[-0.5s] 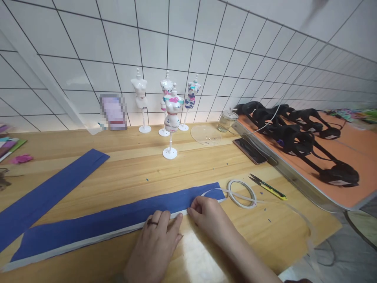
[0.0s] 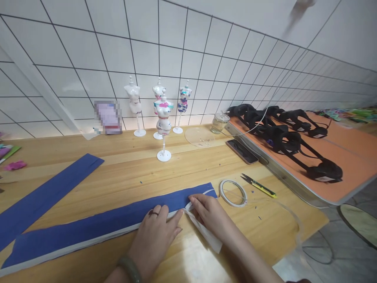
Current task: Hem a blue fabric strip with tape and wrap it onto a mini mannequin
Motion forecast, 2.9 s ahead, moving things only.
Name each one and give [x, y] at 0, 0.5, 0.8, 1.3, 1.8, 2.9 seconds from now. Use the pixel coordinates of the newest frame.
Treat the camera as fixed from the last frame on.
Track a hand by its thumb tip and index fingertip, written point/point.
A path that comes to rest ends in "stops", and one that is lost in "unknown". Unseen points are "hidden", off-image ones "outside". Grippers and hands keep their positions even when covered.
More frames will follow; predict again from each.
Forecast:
blue fabric strip with white hem: [118, 220] [127, 216] [132, 215] [136, 212] [136, 213] [142, 211]
white tape backing strip: [210, 191] [245, 183] [264, 183] [312, 223] [256, 230] [256, 230]
right hand: [193, 197]/[189, 209] [225, 188]/[220, 187] [246, 183]/[242, 181] [260, 178]/[262, 176] [205, 223]/[200, 204] [224, 199]/[218, 203]

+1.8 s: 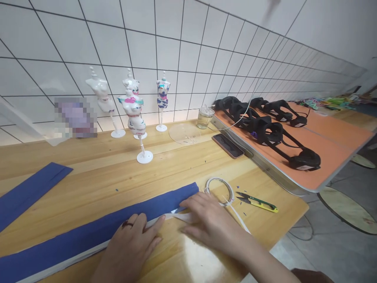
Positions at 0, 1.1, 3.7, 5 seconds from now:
blue fabric strip with white hem: [103, 230] [112, 226] [128, 214] [86, 240]
right hand: [185, 232]/[180, 210] [206, 201]/[200, 206] [198, 213]/[192, 203] [180, 235]/[178, 211]

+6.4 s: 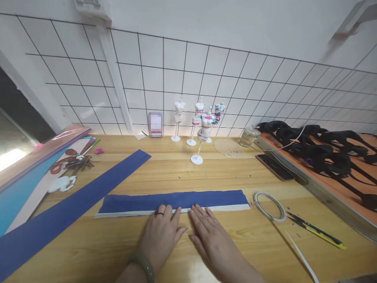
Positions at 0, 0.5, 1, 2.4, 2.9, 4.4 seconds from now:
left hand: [181, 226]/[180, 208] [133, 223]/[136, 211] [118, 215]/[127, 214] [124, 215]/[134, 216] [106, 224]/[126, 214] [78, 229]/[101, 216]
right hand: [195, 234]/[189, 212] [174, 234]/[168, 214] [160, 217]/[153, 210] [162, 218]/[160, 220] [159, 222]/[149, 211] [130, 224]/[123, 213]

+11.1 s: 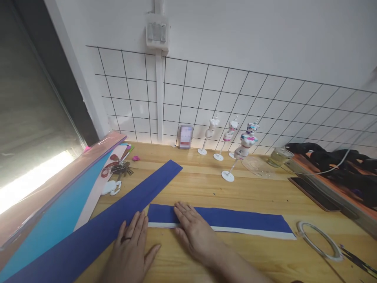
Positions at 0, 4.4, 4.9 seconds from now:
blue fabric strip with white hem: [217, 219] hidden [225, 216]
right hand: [175, 233]/[172, 211] [303, 280]/[291, 260] [307, 276]/[292, 256]

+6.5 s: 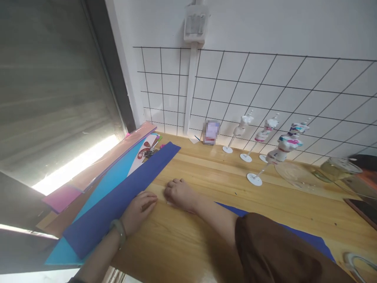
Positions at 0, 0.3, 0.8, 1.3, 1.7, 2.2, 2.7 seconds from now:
blue fabric strip with white hem: [237, 211] [205, 213] [212, 212] [210, 213] [208, 214] [207, 216] [210, 217]

